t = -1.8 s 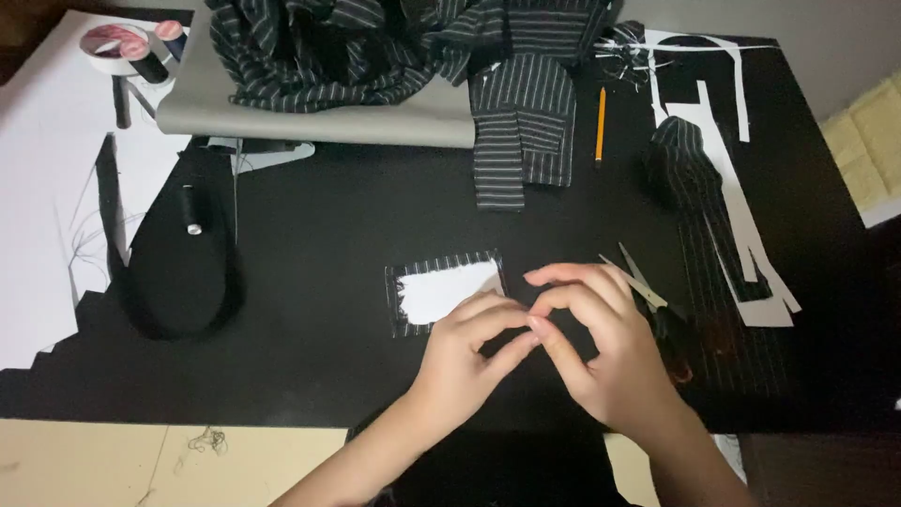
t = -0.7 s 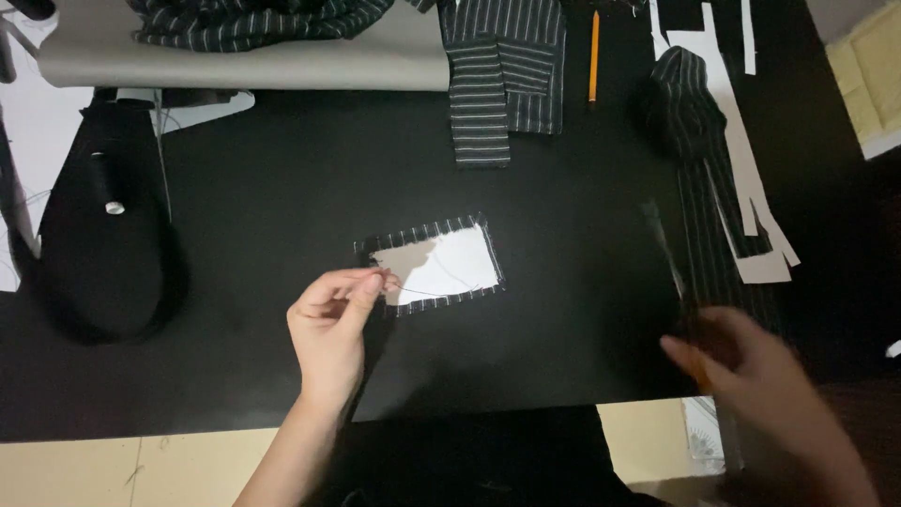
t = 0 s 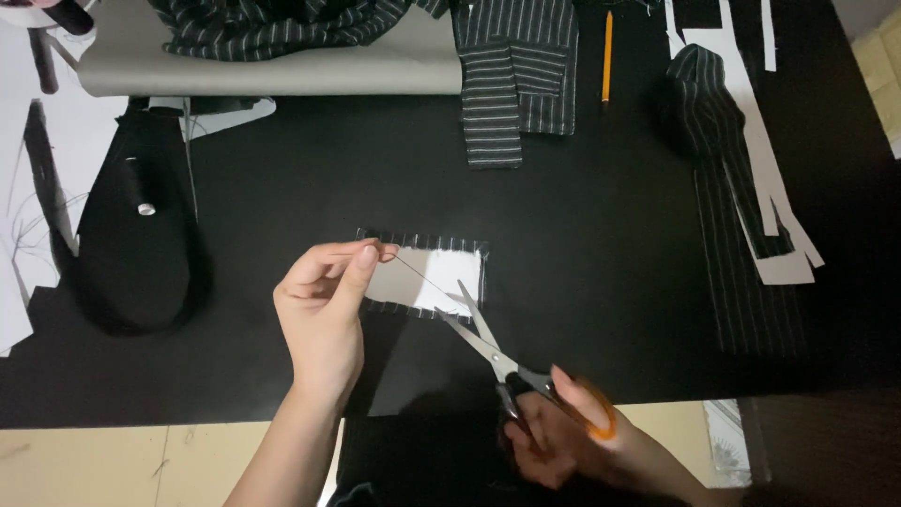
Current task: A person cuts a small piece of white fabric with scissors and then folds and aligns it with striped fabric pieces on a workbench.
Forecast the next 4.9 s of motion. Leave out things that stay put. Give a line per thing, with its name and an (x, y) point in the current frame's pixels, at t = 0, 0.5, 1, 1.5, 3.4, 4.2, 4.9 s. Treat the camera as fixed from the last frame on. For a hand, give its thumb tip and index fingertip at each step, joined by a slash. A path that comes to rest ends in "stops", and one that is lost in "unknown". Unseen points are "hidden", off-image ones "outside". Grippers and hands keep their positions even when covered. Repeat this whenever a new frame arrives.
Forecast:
scissors with orange and black handles: (503, 365) (491, 336) (488, 326) (616, 266) (619, 252) stops
white patch with pinstriped fabric border: (422, 277) (422, 277) (422, 277) (422, 277) (422, 277) (420, 185) (407, 156)
sewing needle with black thread: (387, 249) (385, 253) (379, 256) hidden (291, 206) stops
left hand: (373, 250)/(373, 247) (371, 257)/(369, 247) (365, 261)/(363, 251) (277, 199)/(275, 198) unknown
right hand: (555, 366)/(503, 407) (533, 340)/(514, 412) (533, 331)/(518, 405) (616, 322)/(623, 317) (664, 276)/(675, 289) (498, 180)/(494, 181) (449, 197)/(445, 193)

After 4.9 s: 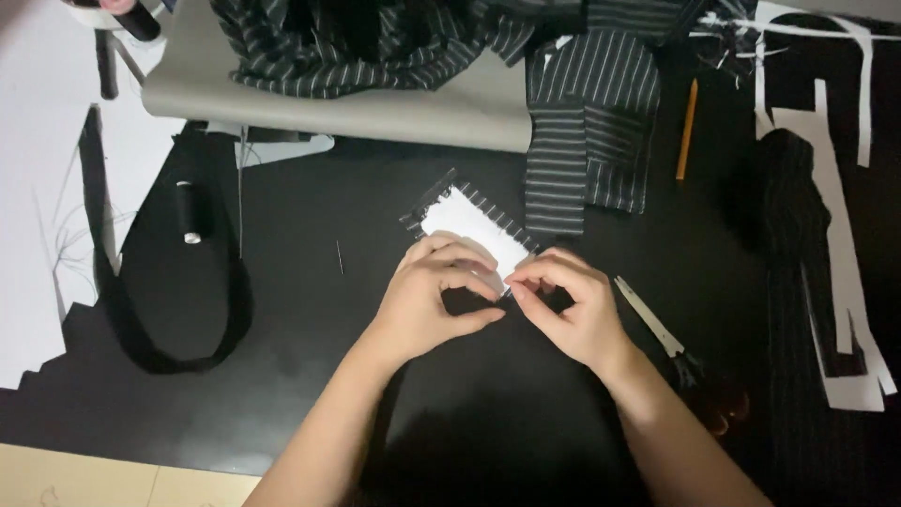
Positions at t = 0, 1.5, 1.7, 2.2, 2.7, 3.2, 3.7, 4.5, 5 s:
left hand: (503, 318)/(496, 299) (499, 320)/(496, 296) (498, 319)/(495, 296) (498, 311)/(493, 281) (500, 302)/(493, 297) (501, 333)/(494, 331) (506, 315)/(503, 320) (513, 313)/(504, 294) (504, 303)/(502, 308)
right hand: (508, 285)/(506, 281) (494, 291)/(491, 294) (492, 292)/(489, 293) (501, 289)/(500, 291) (506, 296)/(504, 293) (513, 295)/(510, 293) (514, 291)/(511, 286) (508, 302)/(502, 299) (506, 309)/(497, 302)

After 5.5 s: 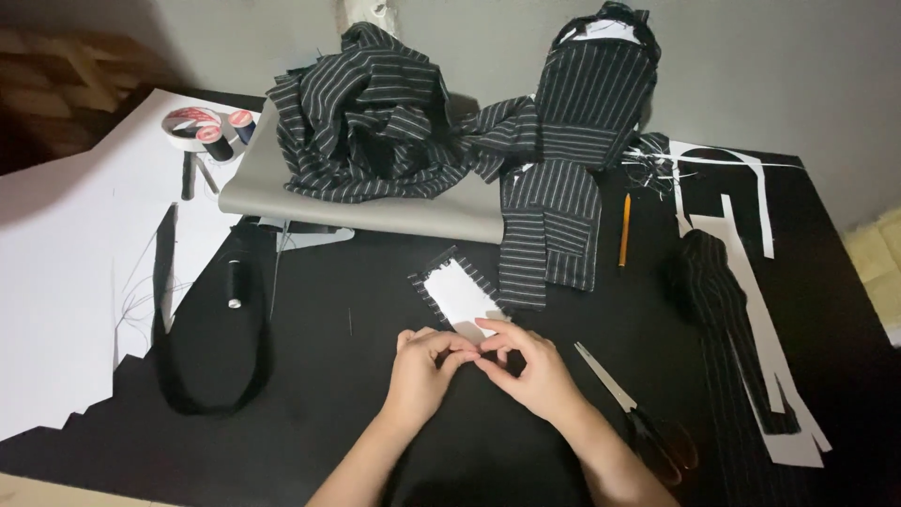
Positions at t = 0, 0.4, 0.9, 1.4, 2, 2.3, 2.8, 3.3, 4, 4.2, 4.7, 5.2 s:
left hand: (477, 353)/(478, 356) (478, 357)/(480, 355) (478, 352)/(473, 354) (477, 353)/(473, 353) (479, 351)/(471, 360) (479, 351)/(471, 359) (477, 351)/(471, 358) (461, 348)/(458, 353) (482, 362)/(478, 363) (482, 359)/(478, 358) (480, 359)/(476, 349) (483, 374)/(485, 358)
right hand: (478, 362)/(476, 323) (480, 359)/(475, 322) (480, 361)/(475, 319) (486, 358)/(480, 317) (486, 359)/(484, 317) (484, 358)/(484, 319) (487, 355)/(484, 322) (504, 356)/(496, 322) (488, 357)/(487, 317) (489, 354)/(491, 312) (474, 372)/(483, 316) (480, 361)/(497, 310)

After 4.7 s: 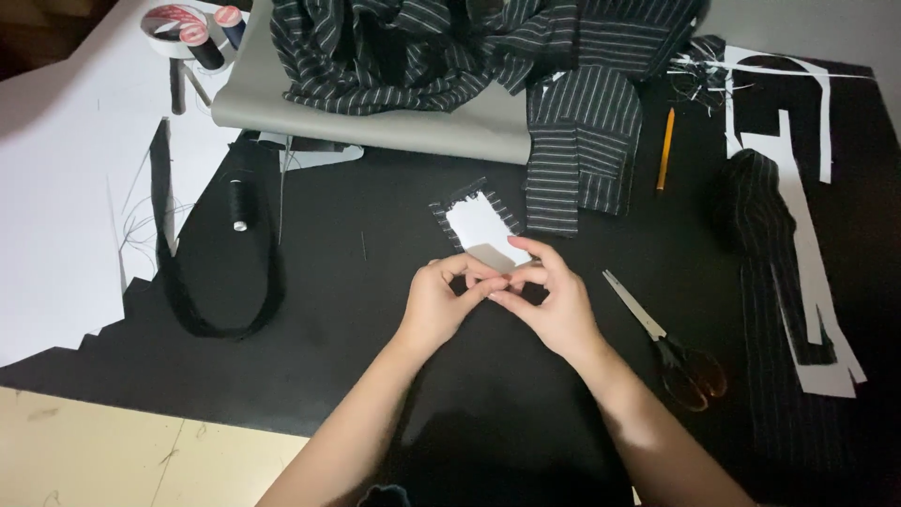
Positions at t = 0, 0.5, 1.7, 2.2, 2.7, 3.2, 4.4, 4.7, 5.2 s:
scissors with orange and black handles: (656, 334) (656, 334) (672, 343) (532, 369) (524, 348) (519, 341) (628, 335) (627, 331) (627, 352)
sewing needle with black thread: (363, 245) (363, 245) (363, 245) (363, 245) (363, 245) (363, 245) (371, 240) (373, 239) (433, 263)
left hand: (506, 284)/(501, 275) (509, 300)/(510, 283) (496, 291)/(493, 295) (496, 290)/(494, 289) (496, 293)/(494, 291) (496, 292)/(492, 293) (362, 260)/(342, 265) (373, 239)/(353, 244) (419, 276)/(434, 267)
right hand: (497, 299)/(509, 240) (503, 287)/(524, 234) (705, 404)/(711, 380) (564, 387)/(542, 454) (557, 359)/(533, 419) (554, 355)/(539, 411) (653, 385)/(654, 369) (657, 376)/(664, 351) (639, 374)/(637, 347)

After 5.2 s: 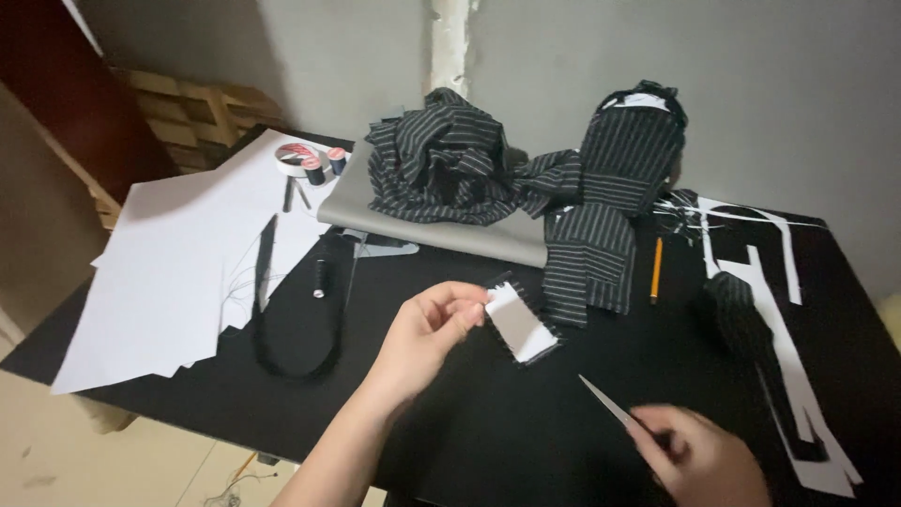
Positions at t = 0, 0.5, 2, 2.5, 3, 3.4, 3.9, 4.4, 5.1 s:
sewing needle with black thread: (489, 297) (536, 346) hidden hidden hidden hidden (433, 315) stops
left hand: (478, 308)/(487, 305) (524, 338)/(539, 337) (377, 358)/(386, 363) unknown
right hand: (640, 432)/(638, 412) (543, 397)/(528, 409) (733, 271)/(736, 272) (716, 182)/(724, 190) (734, 244)/(766, 232) (711, 361)/(717, 349) (682, 478)/(685, 447) (661, 479)/(677, 440) (653, 491)/(677, 452)

